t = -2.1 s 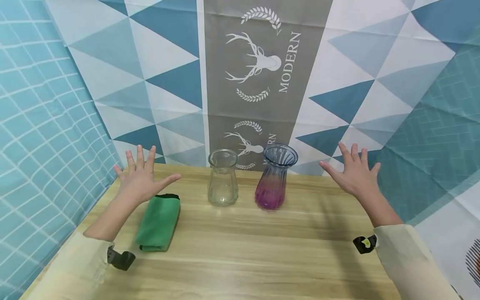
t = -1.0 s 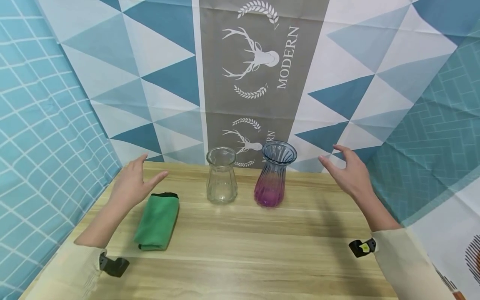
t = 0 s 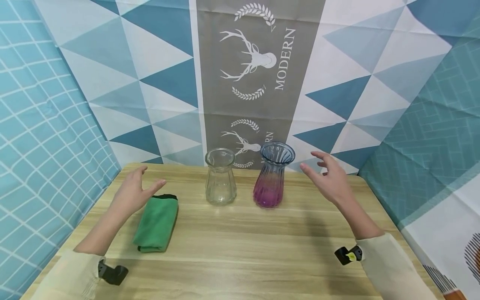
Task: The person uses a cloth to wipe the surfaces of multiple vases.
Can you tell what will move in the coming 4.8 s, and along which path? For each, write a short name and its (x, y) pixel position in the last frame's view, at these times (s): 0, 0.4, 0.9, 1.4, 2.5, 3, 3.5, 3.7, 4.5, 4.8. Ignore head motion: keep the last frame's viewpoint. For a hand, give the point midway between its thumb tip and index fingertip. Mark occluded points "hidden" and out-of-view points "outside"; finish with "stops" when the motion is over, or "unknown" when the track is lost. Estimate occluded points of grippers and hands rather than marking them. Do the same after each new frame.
left hand: (148, 174) (147, 180) (147, 189) (145, 195) (145, 206) (144, 209) (146, 210) (146, 210) (151, 212) (153, 213)
right hand: (304, 158) (296, 162) (289, 165) (280, 167) (260, 172) (246, 174) (239, 176) (237, 175) (227, 175) (225, 175)

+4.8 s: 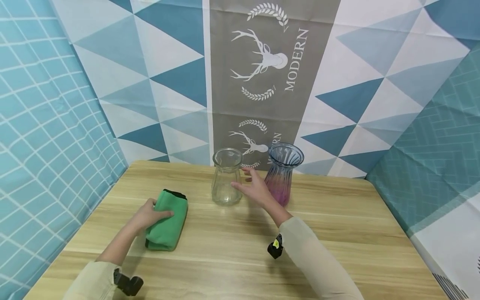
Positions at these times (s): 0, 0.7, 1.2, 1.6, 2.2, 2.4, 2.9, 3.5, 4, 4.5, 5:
green cloth with black trim: (167, 220) (171, 219) (174, 204) (181, 194) (194, 187) (200, 185) (204, 186) (205, 188) (203, 191) (202, 185) (205, 183)
left hand: (160, 211) (167, 210) (169, 194) (177, 183) (188, 176) (194, 176) (199, 173) (201, 179) (198, 179) stops
right hand: (233, 176) (231, 172) (230, 170) (229, 169) (229, 168) (227, 169) stops

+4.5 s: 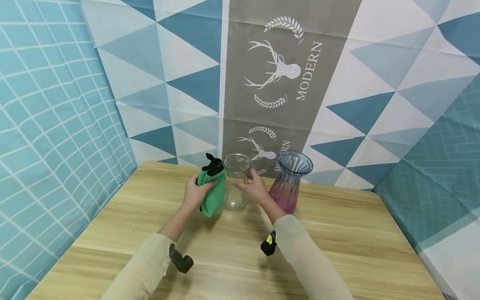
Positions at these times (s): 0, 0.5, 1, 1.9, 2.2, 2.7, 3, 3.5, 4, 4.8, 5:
green cloth with black trim: (211, 187) (214, 186) (209, 181) (218, 176) (220, 178) (215, 181) (215, 183) (216, 183) (216, 186) stops

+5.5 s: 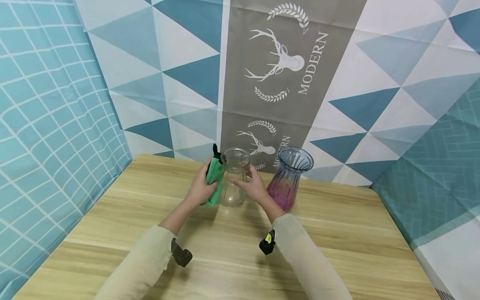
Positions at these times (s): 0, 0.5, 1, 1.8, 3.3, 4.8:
left hand: (209, 170) (212, 179) (211, 176) (210, 180) (218, 180) (214, 176)
right hand: (231, 171) (233, 170) (239, 161) stops

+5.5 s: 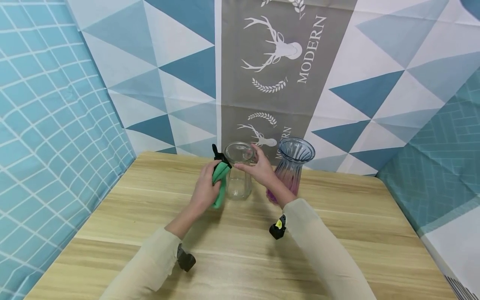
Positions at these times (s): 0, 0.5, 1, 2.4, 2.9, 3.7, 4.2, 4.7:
left hand: (215, 171) (218, 172) (216, 180) (218, 179) (219, 175) (220, 184) (219, 173) (225, 175)

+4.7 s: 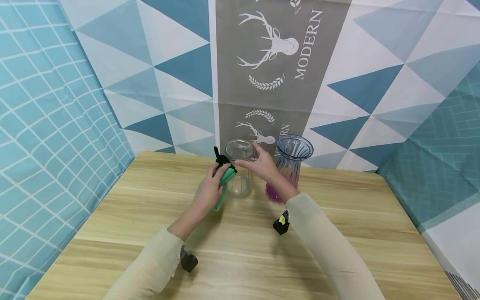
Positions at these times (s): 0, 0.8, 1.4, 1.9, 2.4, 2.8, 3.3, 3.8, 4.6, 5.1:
left hand: (222, 174) (221, 181) (224, 180) (213, 162) (221, 161) (223, 166) (219, 164) stops
right hand: (241, 151) (240, 151) (240, 151) (241, 151) (241, 151) (241, 150) (242, 151) (242, 151) (240, 160) (241, 161)

